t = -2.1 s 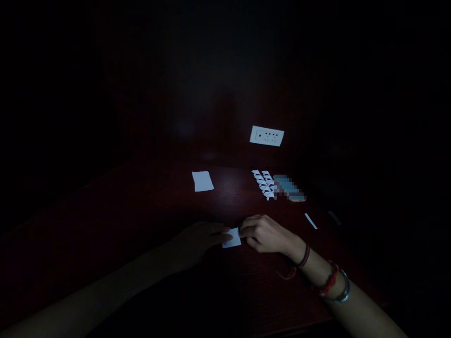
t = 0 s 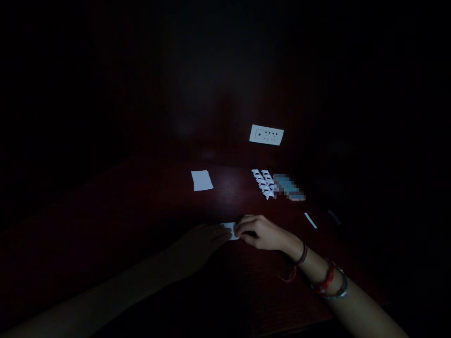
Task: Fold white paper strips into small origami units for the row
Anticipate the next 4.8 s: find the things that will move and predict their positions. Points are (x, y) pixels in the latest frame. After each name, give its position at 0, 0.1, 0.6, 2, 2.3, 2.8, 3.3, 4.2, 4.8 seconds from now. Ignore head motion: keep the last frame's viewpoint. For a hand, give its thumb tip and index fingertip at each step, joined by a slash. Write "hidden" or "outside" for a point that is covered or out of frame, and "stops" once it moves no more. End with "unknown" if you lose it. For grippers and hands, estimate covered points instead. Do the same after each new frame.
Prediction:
right hand: (244, 236)/(236, 239) (244, 234)/(234, 235) (242, 234)/(234, 236) (242, 238)/(235, 236) (242, 238)/(235, 237) (241, 237)/(237, 234) (242, 230)/(240, 230) stops

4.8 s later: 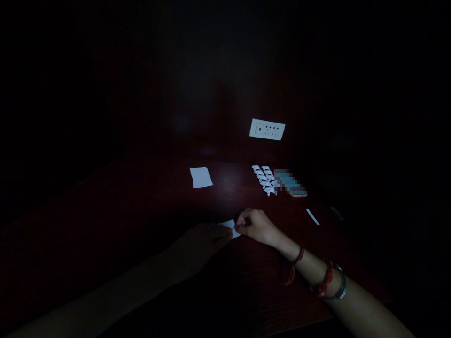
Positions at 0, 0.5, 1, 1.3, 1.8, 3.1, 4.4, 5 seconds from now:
left hand: (217, 250)/(233, 237) (218, 252)/(234, 239) (214, 249)/(233, 235) (213, 249)/(232, 236) (207, 249)/(231, 235) (210, 242)/(232, 231) (206, 240)/(232, 233) (205, 242)/(230, 234)
right hand: (240, 229)/(237, 229) (239, 228)/(237, 230) (242, 228)/(233, 231) (242, 230)/(233, 234) (244, 229)/(235, 228) (240, 237)/(234, 240) (238, 240)/(232, 238) (242, 237)/(240, 237)

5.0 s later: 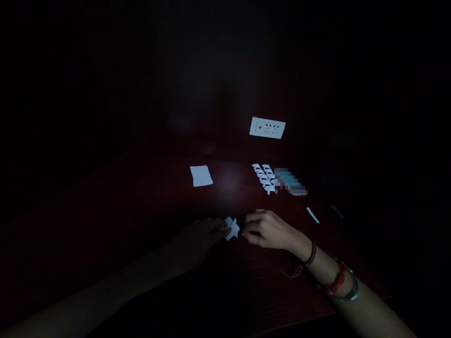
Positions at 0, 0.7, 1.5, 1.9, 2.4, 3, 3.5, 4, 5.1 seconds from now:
right hand: (246, 236)/(243, 235) (246, 228)/(239, 229) (240, 237)/(235, 236) (240, 234)/(241, 235) (241, 233)/(240, 234) (237, 234)/(237, 234) (238, 230)/(235, 232) (240, 231)/(238, 234) (243, 236)/(234, 238)

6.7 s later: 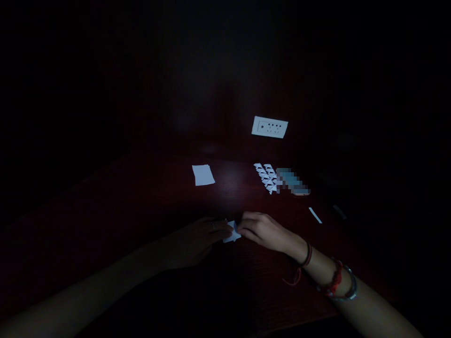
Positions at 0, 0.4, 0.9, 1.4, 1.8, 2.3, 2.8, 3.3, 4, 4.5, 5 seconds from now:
left hand: (209, 241)/(233, 233) (210, 242)/(236, 236) (213, 243)/(237, 237) (209, 242)/(234, 235) (211, 242)/(233, 236) (210, 240)/(233, 235) (209, 241)/(233, 236) (215, 239)/(231, 232) (220, 224)/(228, 226) (225, 238)/(233, 229) (219, 238)/(232, 230)
right hand: (242, 232)/(238, 233) (242, 228)/(240, 229) (242, 227)/(242, 229) (246, 229)/(237, 227) (246, 235)/(237, 235) (248, 232)/(235, 231) (247, 235)/(237, 236) (245, 235)/(237, 230) (239, 230)/(230, 220) (238, 223)/(233, 220) (239, 235)/(235, 235)

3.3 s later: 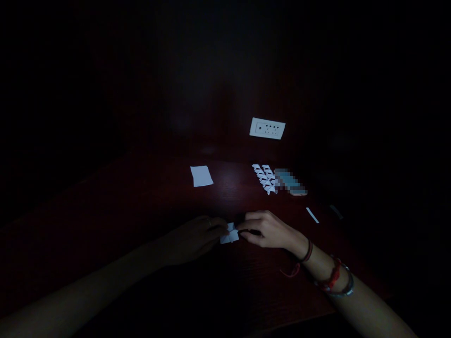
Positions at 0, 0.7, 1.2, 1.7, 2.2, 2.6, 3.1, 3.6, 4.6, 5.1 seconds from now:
left hand: (215, 240)/(232, 233) (221, 225)/(228, 227) (225, 239)/(233, 229) (219, 239)/(232, 230) (215, 242)/(233, 234) (210, 243)/(232, 232) (210, 244)/(232, 236) (211, 248)/(233, 237) (209, 243)/(232, 236) (206, 242)/(230, 237)
right hand: (245, 235)/(237, 231) (240, 230)/(230, 221) (238, 224)/(232, 221) (239, 236)/(235, 235) (238, 240)/(232, 236) (237, 232)/(234, 234) (238, 236)/(236, 238) (239, 233)/(235, 236) (242, 233)/(231, 237) (244, 237)/(233, 240)

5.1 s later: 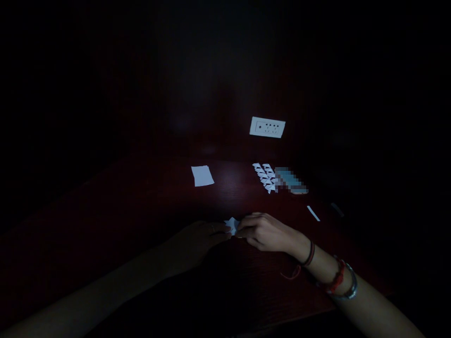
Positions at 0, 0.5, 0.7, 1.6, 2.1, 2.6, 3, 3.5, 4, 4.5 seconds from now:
left hand: (208, 243)/(232, 237) (208, 242)/(232, 236) (208, 242)/(235, 239) (216, 250)/(240, 242) (215, 251)/(238, 239) (209, 245)/(237, 241) (208, 244)/(235, 241) (207, 244)/(234, 242) (205, 245)/(233, 244) (209, 245)/(238, 243)
right hand: (246, 237)/(235, 240) (250, 232)/(239, 228) (247, 239)/(238, 234) (241, 235)/(240, 235) (239, 231)/(240, 233) (247, 239)/(235, 242) (248, 243)/(235, 244) (251, 240)/(238, 244) (252, 233)/(241, 238) (234, 228)/(228, 218)

